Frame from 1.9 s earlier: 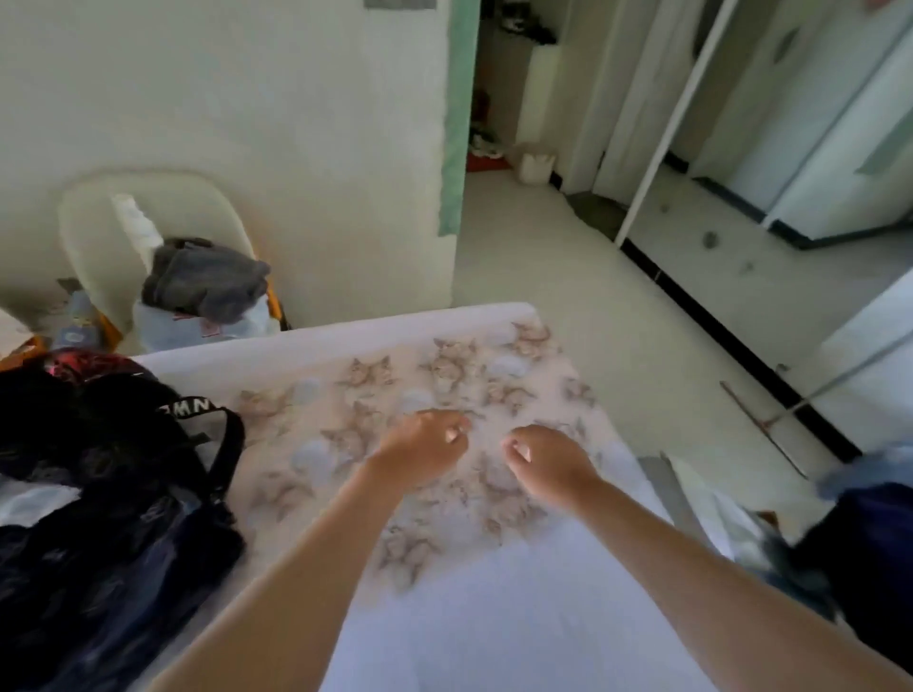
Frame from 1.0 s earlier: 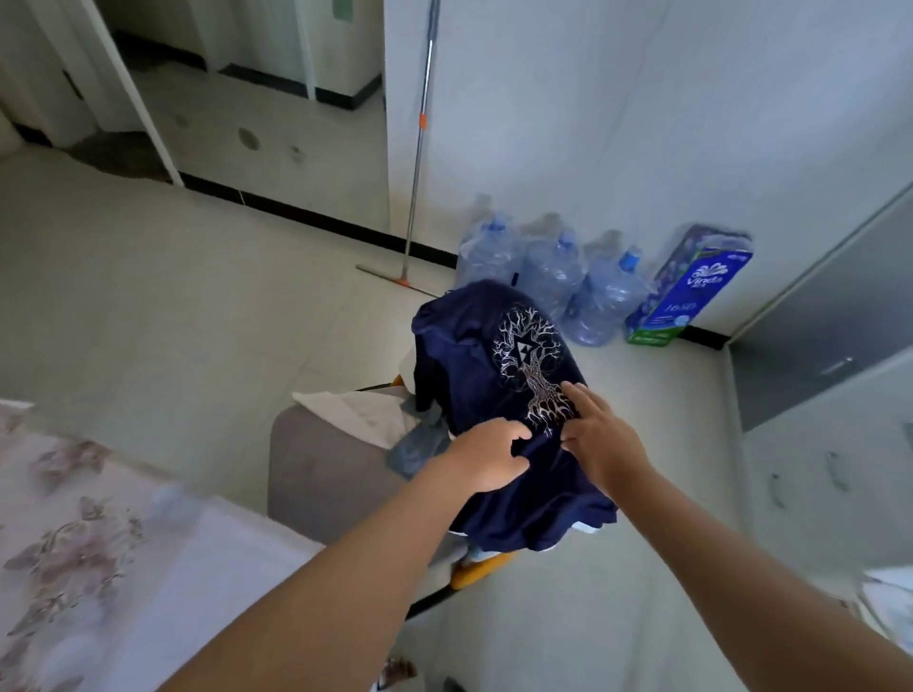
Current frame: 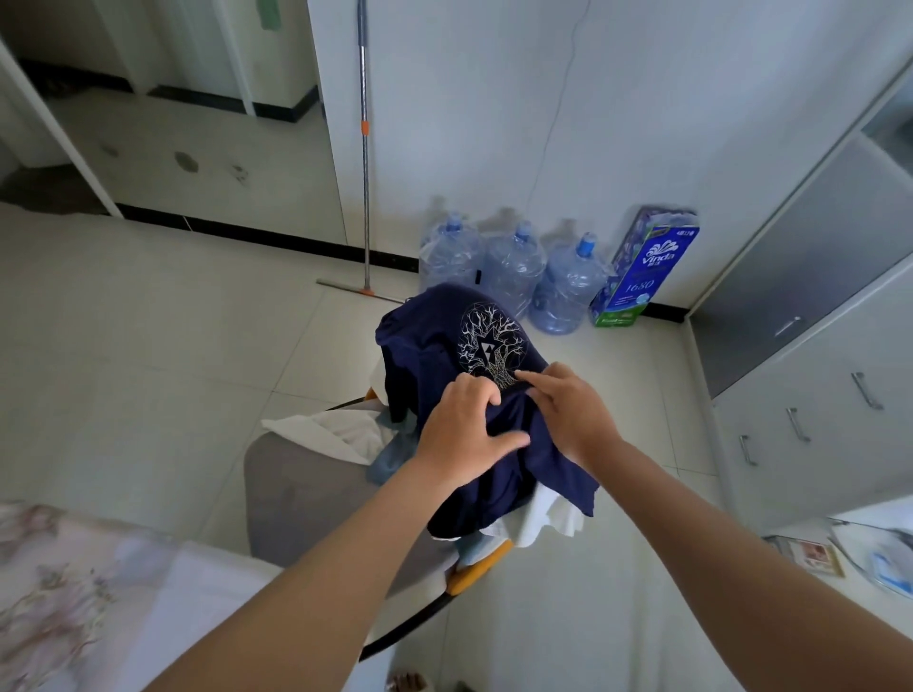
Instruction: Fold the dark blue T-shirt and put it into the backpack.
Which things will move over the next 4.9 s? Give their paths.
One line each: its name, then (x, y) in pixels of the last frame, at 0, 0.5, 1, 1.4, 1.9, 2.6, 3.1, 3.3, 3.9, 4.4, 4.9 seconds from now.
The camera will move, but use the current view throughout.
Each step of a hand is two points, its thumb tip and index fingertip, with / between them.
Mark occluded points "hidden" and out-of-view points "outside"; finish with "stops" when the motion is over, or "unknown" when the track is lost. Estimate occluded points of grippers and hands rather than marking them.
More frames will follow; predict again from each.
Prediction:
dark blue T-shirt with tree print: (478, 382) (477, 368) (432, 347) (438, 315) (14, 560) outside outside outside outside outside outside
left hand: (525, 435)/(494, 405) (425, 338)/(432, 327) (382, 331)/(412, 315) (341, 365)/(339, 293) outside outside outside outside outside outside outside
right hand: (530, 389)/(516, 373) (524, 384)/(525, 370) (450, 396)/(461, 317) (372, 331)/(354, 306) (26, 462)/outside outside outside outside outside outside outside

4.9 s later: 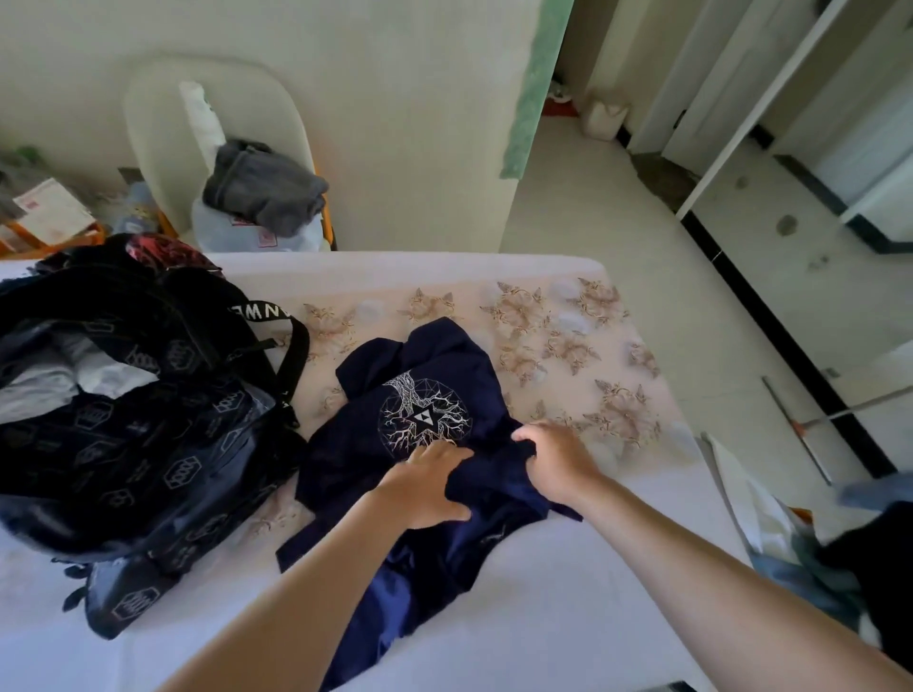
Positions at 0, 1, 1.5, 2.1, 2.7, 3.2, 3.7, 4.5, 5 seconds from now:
dark blue T-shirt with tree print: (422, 454) (421, 507) (444, 483) (487, 494) (505, 501) (502, 471) (480, 420) (483, 418) (487, 424)
left hand: (464, 510)/(467, 449) (412, 513)/(424, 467) (438, 480)/(437, 431) (486, 421)/(498, 399) (458, 438)/(444, 445) (421, 337)/(419, 340) (443, 403)/(442, 392) (447, 548)/(446, 494) (389, 500)/(391, 516)
right hand: (538, 455)/(513, 434) (502, 493)/(509, 494) (493, 518)/(478, 482) (521, 487)/(534, 448) (567, 422)/(569, 388) (565, 371)/(568, 361) (504, 436)/(509, 408) (519, 519)/(502, 485) (496, 470)/(499, 485)

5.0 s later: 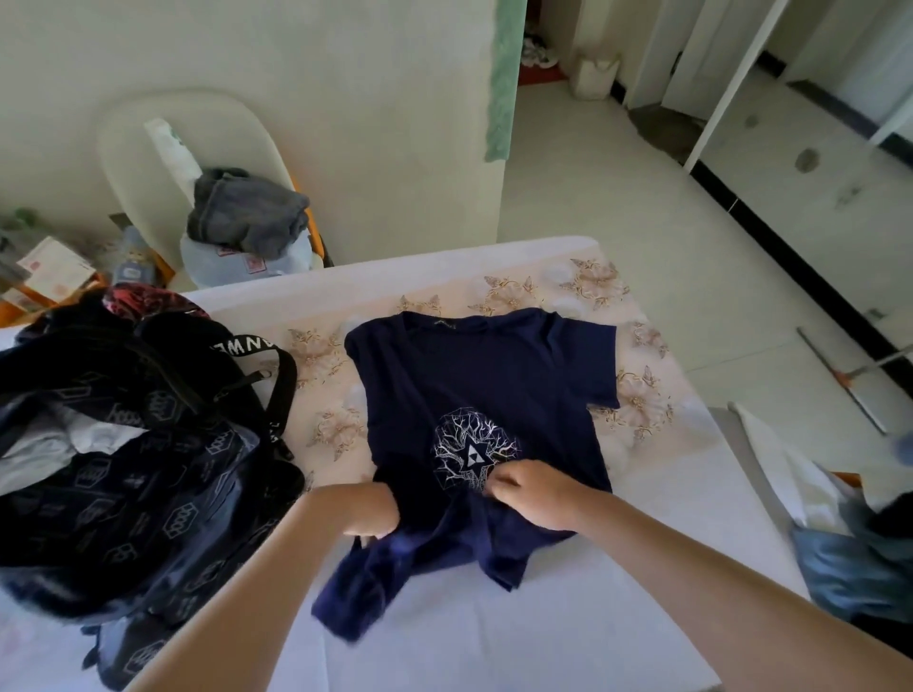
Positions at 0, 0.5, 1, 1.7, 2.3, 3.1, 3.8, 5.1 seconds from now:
dark blue T-shirt with tree print: (478, 435) (488, 438) (504, 420) (504, 433) (496, 423) (520, 434) (490, 416) (437, 412)
left hand: (385, 527)/(388, 543) (532, 431)/(538, 410) (587, 399)/(594, 405) (408, 409)/(407, 389) (417, 377)/(403, 346) (465, 375)/(455, 349) (305, 368)/(283, 343) (446, 530)/(429, 501)
right hand: (491, 485)/(497, 500) (592, 407)/(579, 392) (654, 381)/(642, 379) (450, 374)/(426, 357) (463, 340)/(448, 338) (497, 375)/(498, 370) (419, 332)/(401, 307) (469, 543)/(476, 491)

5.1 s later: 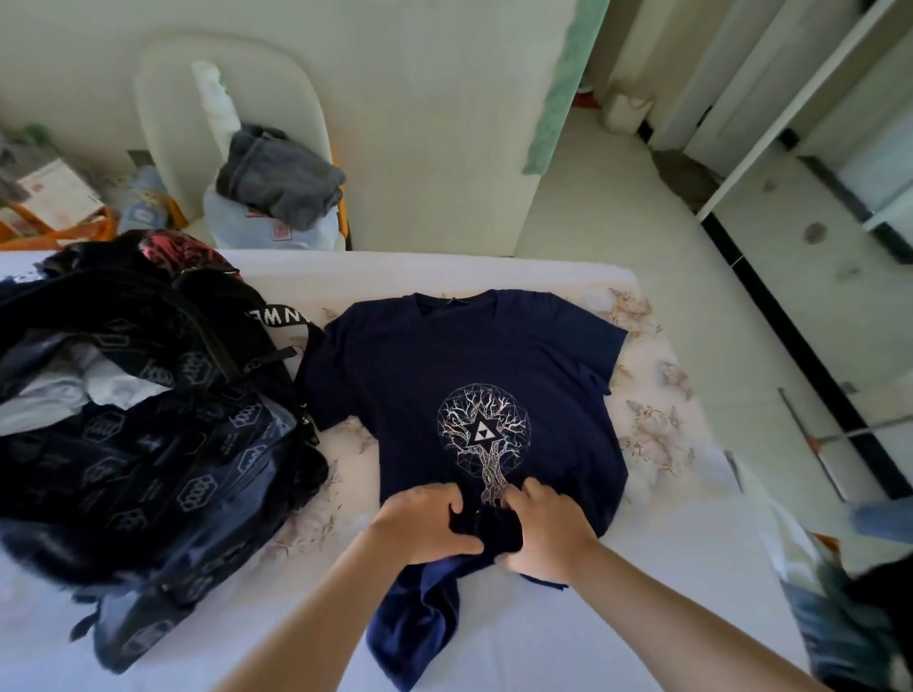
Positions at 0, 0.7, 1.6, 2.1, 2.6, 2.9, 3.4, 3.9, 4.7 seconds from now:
dark blue T-shirt with tree print: (478, 421) (504, 450) (529, 427) (490, 390) (532, 474) (529, 477) (524, 475) (518, 455) (516, 440)
left hand: (480, 544)/(459, 510) (414, 599)/(432, 562) (437, 371)/(446, 345) (463, 485)/(466, 455) (500, 551)/(507, 545) (483, 449)/(471, 416) (451, 414)/(453, 425) (481, 424)/(475, 397) (387, 432)/(373, 432)
right hand: (496, 559)/(504, 506) (535, 605)/(535, 571) (643, 365)/(636, 349) (571, 463)/(540, 439) (612, 535)/(610, 542) (585, 436)/(572, 429) (597, 401)/(596, 397) (567, 406)/(559, 370) (506, 450)/(485, 405)

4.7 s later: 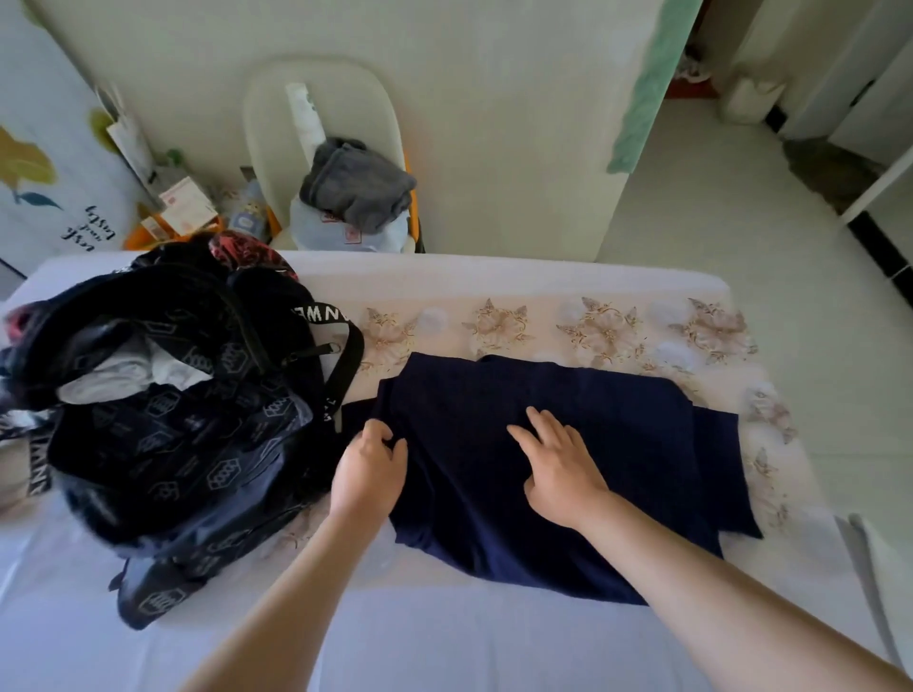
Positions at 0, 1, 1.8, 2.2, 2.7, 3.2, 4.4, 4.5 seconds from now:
dark blue T-shirt with tree print: (542, 464) (541, 490) (533, 491) (540, 486) (544, 492) (550, 461) (538, 480) (537, 481)
left hand: (401, 438)/(388, 436) (337, 529)/(351, 529) (416, 542)/(424, 499) (558, 521)/(548, 508) (604, 449)/(597, 406) (705, 420)/(721, 411) (649, 433)/(680, 426) (662, 429)/(711, 426)
right hand: (532, 474)/(514, 420) (531, 573)/(486, 520) (682, 578)/(678, 546) (740, 593)/(737, 550) (671, 506)/(675, 467) (760, 523)/(765, 532) (686, 515)/(697, 505) (685, 515)/(699, 498)

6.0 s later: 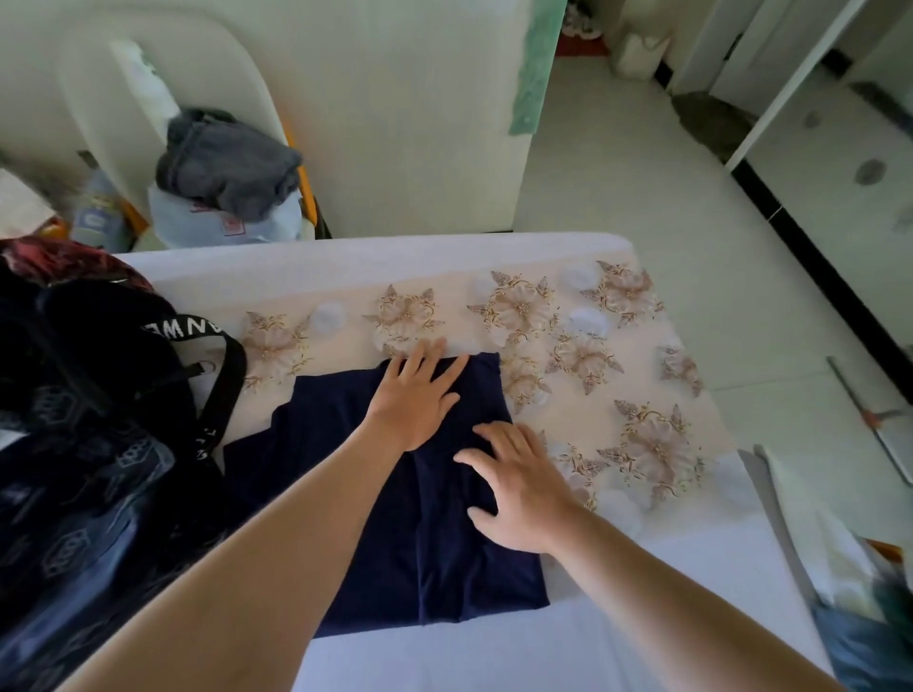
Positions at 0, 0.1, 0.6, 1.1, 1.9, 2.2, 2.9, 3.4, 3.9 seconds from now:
dark blue T-shirt with tree print: (399, 499) (399, 499) (398, 504) (454, 544) (443, 546) (435, 566) (468, 563) (465, 552) (501, 554)
left hand: (452, 390)/(457, 350) (445, 396)/(449, 354) (444, 522)/(422, 455) (394, 529)/(389, 484) (294, 563)/(273, 542) (252, 569)/(263, 583) (387, 643)/(374, 653) (356, 588)/(340, 553) (416, 569)/(398, 566)
right hand: (468, 504)/(460, 446) (460, 473)/(464, 414) (453, 518)/(453, 458) (485, 529)/(477, 494) (264, 483)/(261, 478) (289, 474)/(262, 492) (431, 473)/(397, 472) (363, 485)/(320, 492) (472, 456)/(457, 461)

